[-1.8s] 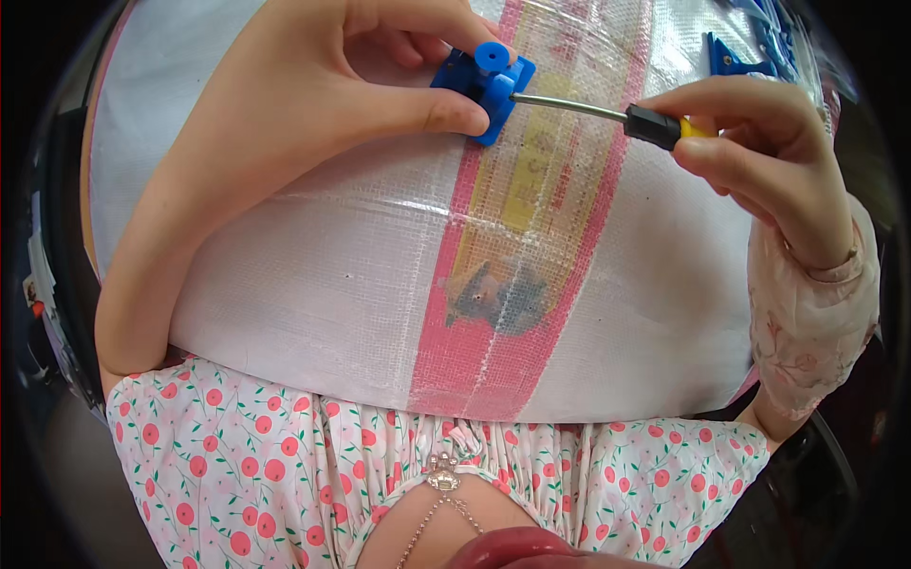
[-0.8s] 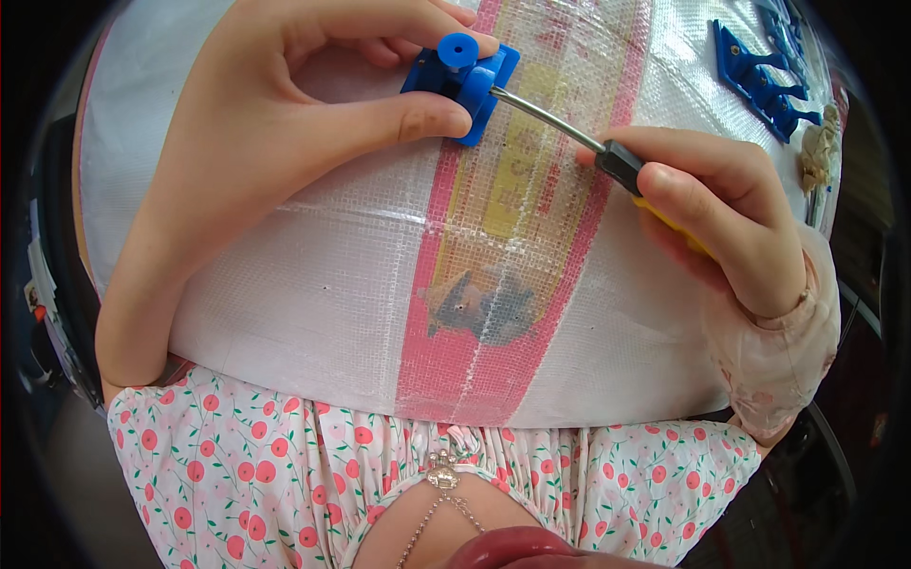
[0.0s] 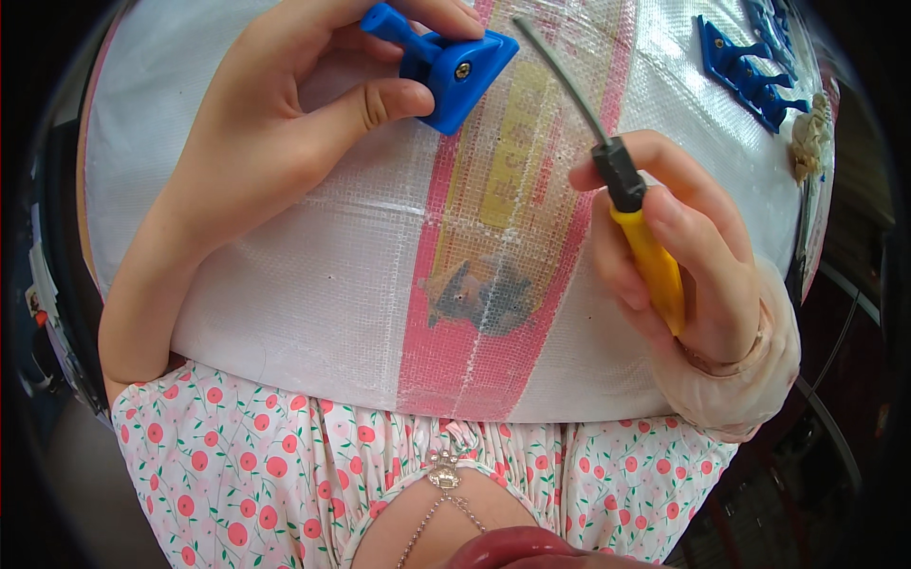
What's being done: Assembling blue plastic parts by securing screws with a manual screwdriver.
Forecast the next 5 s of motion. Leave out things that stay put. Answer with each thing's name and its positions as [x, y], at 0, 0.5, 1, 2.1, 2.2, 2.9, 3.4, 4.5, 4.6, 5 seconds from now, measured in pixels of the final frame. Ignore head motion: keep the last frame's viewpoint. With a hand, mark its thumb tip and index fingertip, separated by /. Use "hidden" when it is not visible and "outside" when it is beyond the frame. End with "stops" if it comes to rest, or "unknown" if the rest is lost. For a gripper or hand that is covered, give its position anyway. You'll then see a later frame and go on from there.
blue plastic base with lever: [454, 73] [458, 97] [462, 110] [472, 97] [474, 100] [414, 64] [458, 97] [476, 130] [470, 137] [435, 157]
yellow and black screwdriver: [619, 175] [648, 176] [634, 200] [617, 196] [614, 193] [689, 151] [696, 197] [656, 288] [649, 302] [617, 321]
left hand: [455, 121]/[453, 44] [407, 125]/[420, 74] [404, 131]/[422, 89] [445, 164]/[500, 16] [448, 167]/outside [391, 97]/[436, 42] [389, 115]/[398, 53] [420, 189]/[519, 53] [414, 191]/[507, 66] [404, 193]/[459, 137]
right hand: [645, 169]/[568, 171] [652, 231]/[606, 153] [616, 265]/[589, 182] [613, 261]/[562, 159] [613, 250]/[557, 153] [655, 215]/[682, 101] [767, 288]/[677, 125] [641, 353]/[601, 217] [625, 356]/[597, 232] [579, 370]/[563, 259]

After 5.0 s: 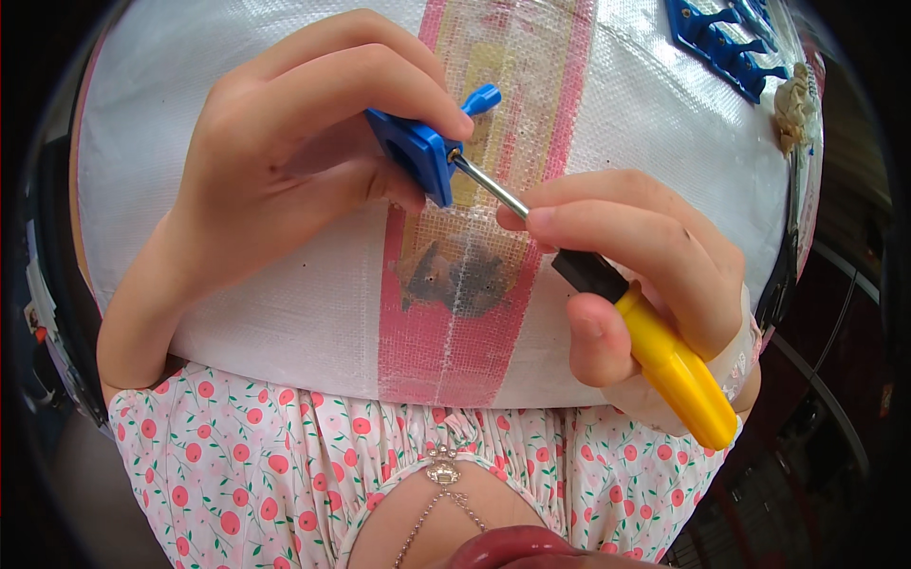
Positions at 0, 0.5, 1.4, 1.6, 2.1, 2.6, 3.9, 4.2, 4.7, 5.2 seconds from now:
blue plastic base with lever: [426, 152] [422, 170] [436, 182] [426, 181] [403, 126] [399, 126] [415, 114] [423, 137] [410, 160] [412, 184]
yellow and black screwdriver: [591, 275] [594, 288] [618, 212] [623, 203] [599, 195] [594, 201] [582, 256] [594, 262] [596, 291] [591, 305]
left hand: [399, 188]/[445, 132] [402, 199]/[435, 151] [391, 207]/[421, 176] [379, 215]/[381, 194] [395, 150]/[354, 127] [390, 154]/[377, 110] [369, 127]/[408, 76] [380, 149]/[412, 111] [370, 187]/[395, 133] [373, 195]/[399, 155]
right hand: [560, 323]/[537, 224] [580, 319]/[505, 261] [663, 155]/[509, 156] [668, 138]/[512, 137] [640, 167]/[507, 119] [614, 196]/[538, 133] [543, 275]/[494, 223] [548, 282]/[490, 233] [541, 397]/[490, 303] [527, 321]/[491, 312]

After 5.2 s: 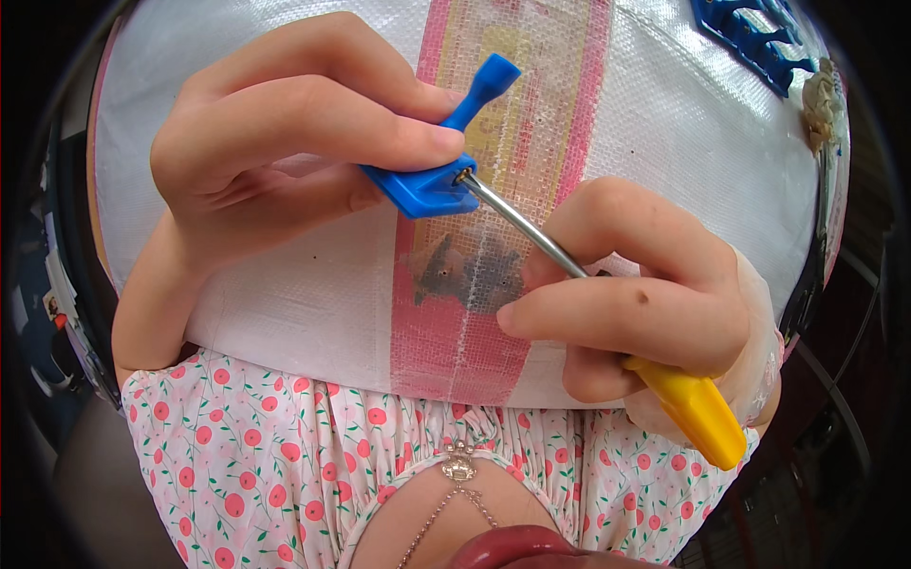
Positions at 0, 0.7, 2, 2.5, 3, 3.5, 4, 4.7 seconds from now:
blue plastic base with lever: [428, 176] [441, 161] [414, 54] [444, 46] [407, 46] [389, 71] [415, 77] [406, 81]
yellow and black screwdriver: [616, 316] [688, 275] [625, 125] [601, 133] [629, 109] [607, 97] [572, 154] [568, 138]
left hand: [388, 187]/[414, 146] [378, 175]/[409, 147] [380, 90]/[411, 61] [391, 68]/[422, 51] [374, 63]/[334, 28] [357, 80]/outside [399, 121]/[421, 50] [399, 135]/[432, 44]
right hand: [546, 328]/[508, 317] [660, 301]/[582, 306] [623, 107]/[592, 64] [607, 100]/[551, 22] [643, 161]/[636, 92] [647, 171]/[624, 104] [628, 205]/[595, 143] [613, 184]/[580, 125]

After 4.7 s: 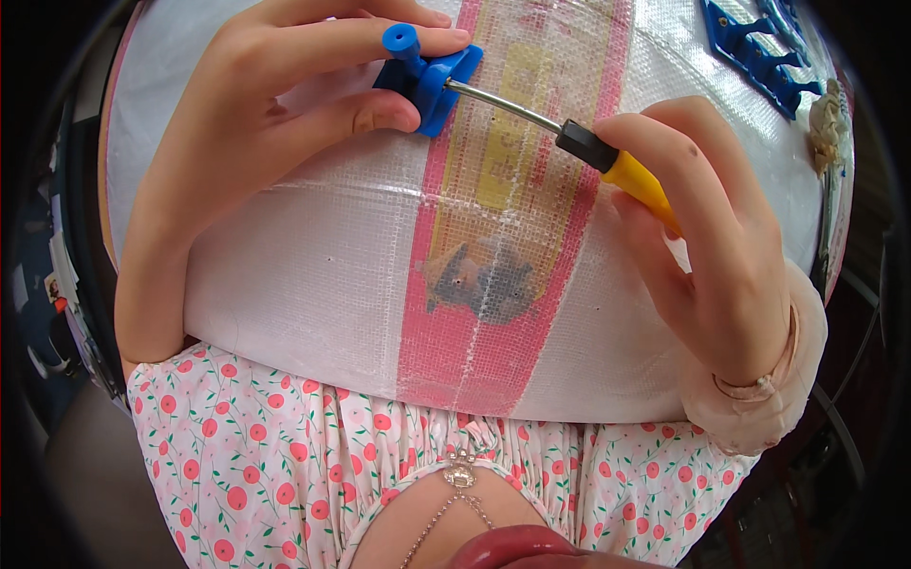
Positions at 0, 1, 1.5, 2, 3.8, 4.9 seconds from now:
blue plastic base with lever: [430, 85] [426, 66] [421, 55] [422, 73] [486, 69] [498, 81]
yellow and black screwdriver: [587, 147] [585, 132] [571, 127] [575, 142] [631, 133] [639, 152]
left hand: [421, 138]/[456, 51] [423, 115]/[461, 35] [421, 104]/[458, 26] [424, 121]/[464, 45] [445, 58]/[477, 49] [462, 73]/[497, 59]
right hand: [628, 192]/[599, 133] [613, 178]/[594, 117] [596, 157]/[576, 110] [607, 136]/[579, 141] [659, 176]/[650, 122] [670, 191]/[657, 139]

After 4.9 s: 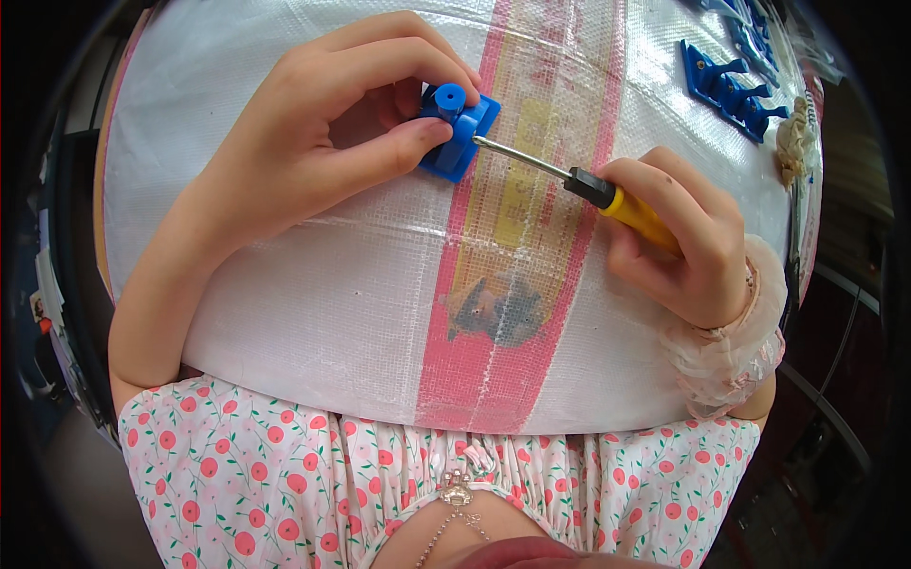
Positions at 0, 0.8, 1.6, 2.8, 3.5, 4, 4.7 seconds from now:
blue plastic base with lever: [457, 132] [449, 130] [455, 126] [469, 127] [458, 132] [446, 129] [460, 113]
yellow and black screwdriver: [591, 188] [587, 186] [588, 193] [590, 205] [588, 193] [586, 175] [605, 152]
left hand: [424, 127]/[456, 111] [416, 130]/[453, 110] [445, 146]/[461, 122] [467, 143]/[471, 119] [424, 141]/[463, 112] [418, 150]/[464, 121] [446, 140]/[468, 95]
right hand: [623, 220]/[607, 174] [625, 216]/[602, 169] [619, 250]/[605, 216] [615, 196]/[583, 187] [646, 236]/[596, 155] [629, 213]/[602, 157] [644, 195]/[629, 152]

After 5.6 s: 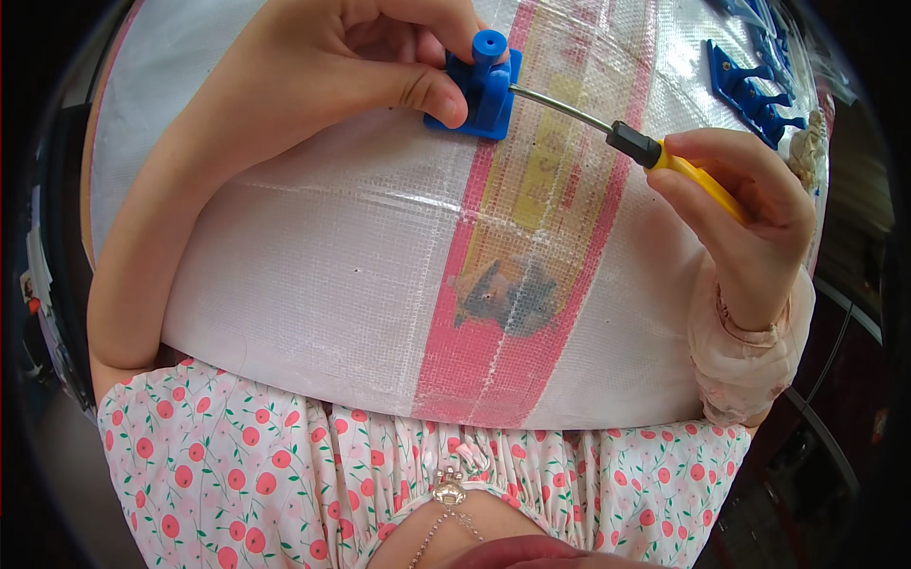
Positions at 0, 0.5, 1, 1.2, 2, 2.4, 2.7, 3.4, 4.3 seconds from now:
yellow and black screwdriver: [635, 145] [632, 160] [632, 148] [627, 145] [642, 135] [635, 137] [632, 142] [640, 159] [625, 174]
left hand: [458, 125]/[479, 82] [464, 132]/[486, 91] [454, 125]/[475, 80] [461, 126]/[480, 77] [460, 120]/[493, 66] [453, 124]/[489, 67] [460, 126]/[484, 77] [477, 131]/[498, 84] [461, 125]/[468, 86]
right hand: [660, 187]/[672, 144] [668, 175]/[639, 146] [663, 184]/[646, 136] [656, 191]/[648, 138] [666, 165]/[662, 125] [661, 169]/[656, 127] [661, 178]/[656, 138] [681, 214]/[648, 172] [623, 221]/[660, 181]

